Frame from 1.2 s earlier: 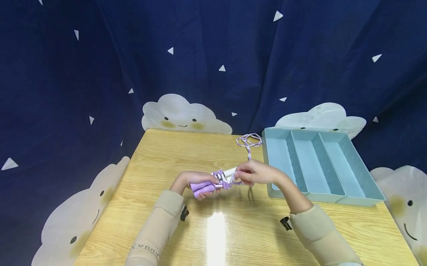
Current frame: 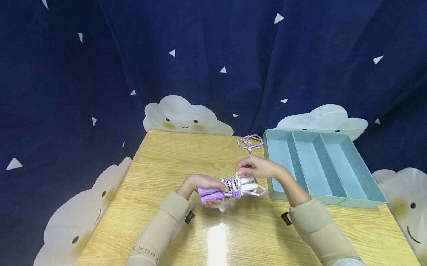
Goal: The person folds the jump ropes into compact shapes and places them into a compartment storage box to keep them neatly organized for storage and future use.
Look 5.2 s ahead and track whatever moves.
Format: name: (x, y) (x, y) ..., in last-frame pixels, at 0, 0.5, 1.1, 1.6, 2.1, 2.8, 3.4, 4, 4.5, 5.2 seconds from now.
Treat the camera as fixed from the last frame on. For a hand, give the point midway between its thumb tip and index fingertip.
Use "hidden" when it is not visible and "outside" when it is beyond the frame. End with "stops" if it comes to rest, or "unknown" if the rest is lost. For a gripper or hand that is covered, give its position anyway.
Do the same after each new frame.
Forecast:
purple and white beaded jump rope: (230, 188) (232, 191) (234, 190) (234, 185) (230, 175) (223, 166) (220, 163) (219, 162) (217, 160) (221, 166)
left hand: (228, 197) (230, 199) (231, 198) (231, 193) (229, 184) (223, 175) (221, 173) (220, 170) (218, 169) (221, 174)
right hand: (240, 175) (240, 177) (241, 176) (242, 172) (243, 176) (239, 179) (239, 181) (241, 185) stops

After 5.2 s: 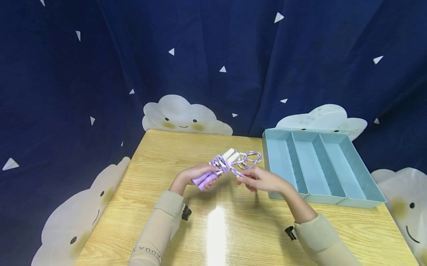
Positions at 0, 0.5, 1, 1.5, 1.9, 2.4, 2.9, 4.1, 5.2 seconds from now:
purple and white beaded jump rope: (220, 166) (222, 174) (225, 182) (229, 189) (231, 191) (231, 189) (231, 189) (226, 179) (218, 163)
left hand: (220, 174) (222, 182) (224, 190) (228, 196) (229, 200) (227, 201) (225, 202) (222, 192) (218, 177)
right hand: (243, 184) (243, 182) (246, 181) (246, 180) (240, 178) (238, 174) (236, 173) (239, 178) (234, 182)

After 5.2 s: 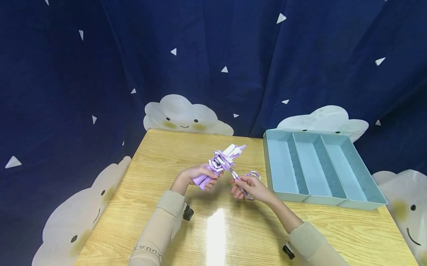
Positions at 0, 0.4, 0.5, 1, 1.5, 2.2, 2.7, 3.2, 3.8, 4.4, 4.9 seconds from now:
purple and white beaded jump rope: (219, 163) (219, 163) (219, 163) (219, 165) (220, 166) (221, 170) (223, 175) (224, 180) (227, 186) stops
left hand: (219, 177) (219, 177) (219, 177) (220, 179) (219, 180) (220, 184) (221, 188) (221, 193) (220, 198) stops
right hand: (235, 183) (235, 183) (235, 183) (237, 185) (239, 185) (240, 179) (242, 175) (242, 174) (239, 173) (238, 172) (237, 170)

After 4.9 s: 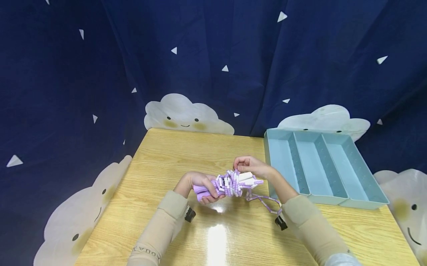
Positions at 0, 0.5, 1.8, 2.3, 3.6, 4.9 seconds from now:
purple and white beaded jump rope: (228, 184) (225, 175) (218, 163) (216, 161) (221, 167) (228, 185)
left hand: (220, 197) (220, 190) (217, 177) (217, 175) (220, 180) (223, 197)
right hand: (237, 170) (237, 171) (234, 180) (235, 181) (238, 182) (239, 178)

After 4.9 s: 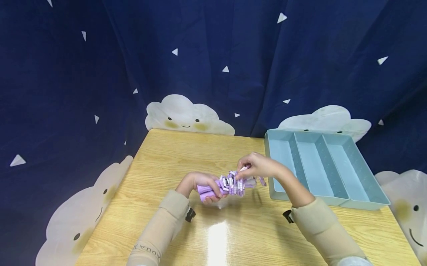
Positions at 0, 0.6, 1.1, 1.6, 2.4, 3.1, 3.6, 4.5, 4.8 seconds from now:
purple and white beaded jump rope: (228, 185) (229, 188) (228, 187) (227, 187) (226, 179) (224, 173) stops
left hand: (223, 197) (221, 200) (219, 200) (218, 199) (219, 193) (218, 188) stops

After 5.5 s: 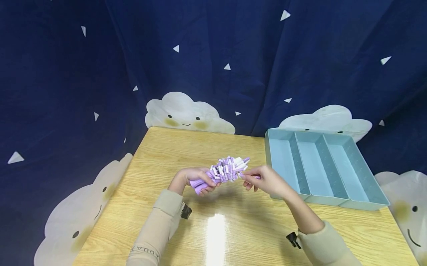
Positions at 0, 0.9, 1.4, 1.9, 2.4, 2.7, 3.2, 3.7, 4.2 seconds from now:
purple and white beaded jump rope: (223, 171) (225, 177) (228, 183) (229, 185) (229, 185) (229, 186) (227, 184) stops
left hand: (217, 187) (219, 190) (221, 197) (221, 198) (220, 199) (220, 199) (219, 198) stops
right hand: (244, 181) (245, 176) (245, 171) (245, 170) (245, 168) (246, 169) (244, 167) (246, 167) (250, 170)

